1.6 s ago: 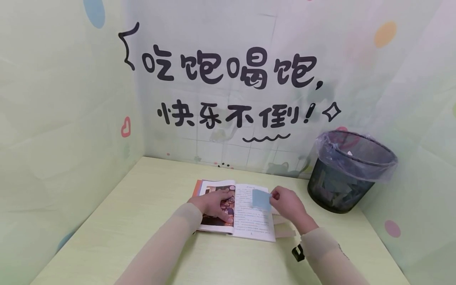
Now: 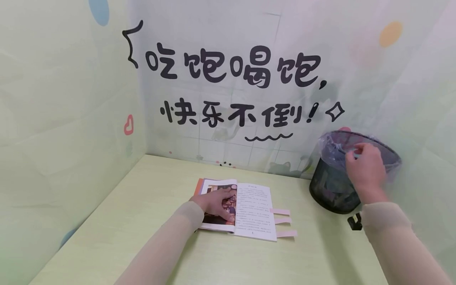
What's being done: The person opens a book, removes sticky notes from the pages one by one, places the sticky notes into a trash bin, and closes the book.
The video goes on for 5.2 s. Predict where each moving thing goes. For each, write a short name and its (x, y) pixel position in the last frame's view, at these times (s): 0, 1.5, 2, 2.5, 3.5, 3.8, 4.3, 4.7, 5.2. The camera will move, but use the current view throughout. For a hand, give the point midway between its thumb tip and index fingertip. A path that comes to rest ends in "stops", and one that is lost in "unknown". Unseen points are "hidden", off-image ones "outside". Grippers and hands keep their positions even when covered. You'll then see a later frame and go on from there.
pink sticky note strip: (281, 211) (277, 211) (279, 212) (290, 188) hidden hidden hidden hidden hidden
right hand: (346, 149) (274, 212) (280, 214) (291, 191) (364, 148) (345, 151) (308, 170) (283, 192) (265, 213)

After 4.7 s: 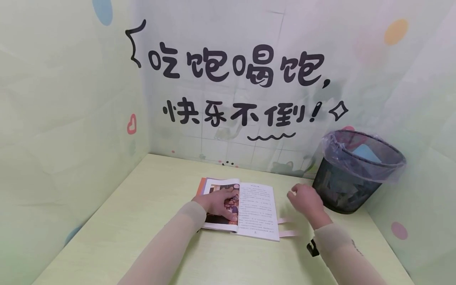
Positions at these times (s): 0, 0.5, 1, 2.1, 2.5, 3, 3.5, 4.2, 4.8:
right hand: (285, 192) (267, 213) (263, 214) (263, 216) (259, 195) (250, 189) (236, 197) (225, 205) (224, 205)

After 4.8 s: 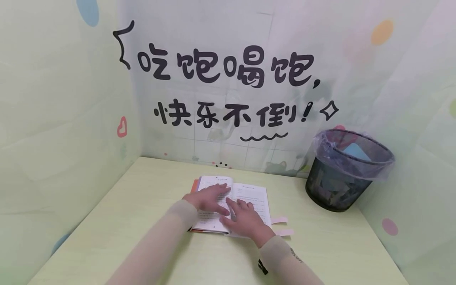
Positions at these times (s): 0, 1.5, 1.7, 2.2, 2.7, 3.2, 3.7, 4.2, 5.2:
right hand: (218, 207) (258, 209) (258, 209) (255, 202) (244, 191) (239, 203) (232, 202) (222, 204) (221, 206)

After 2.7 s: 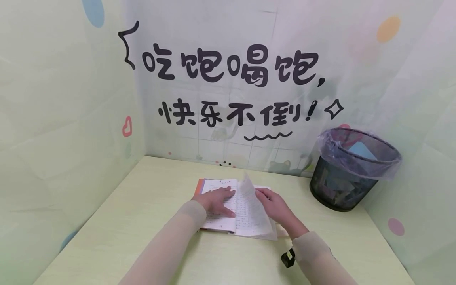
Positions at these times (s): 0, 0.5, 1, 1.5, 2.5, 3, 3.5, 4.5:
right hand: (248, 190) (243, 202) (236, 201) (226, 203) (225, 205) (258, 205) (259, 200) (233, 200)

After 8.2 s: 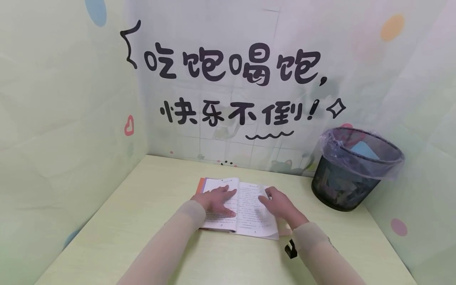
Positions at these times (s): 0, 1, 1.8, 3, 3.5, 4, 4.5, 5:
right hand: (256, 194) (243, 200) (232, 200) (221, 206) unknown

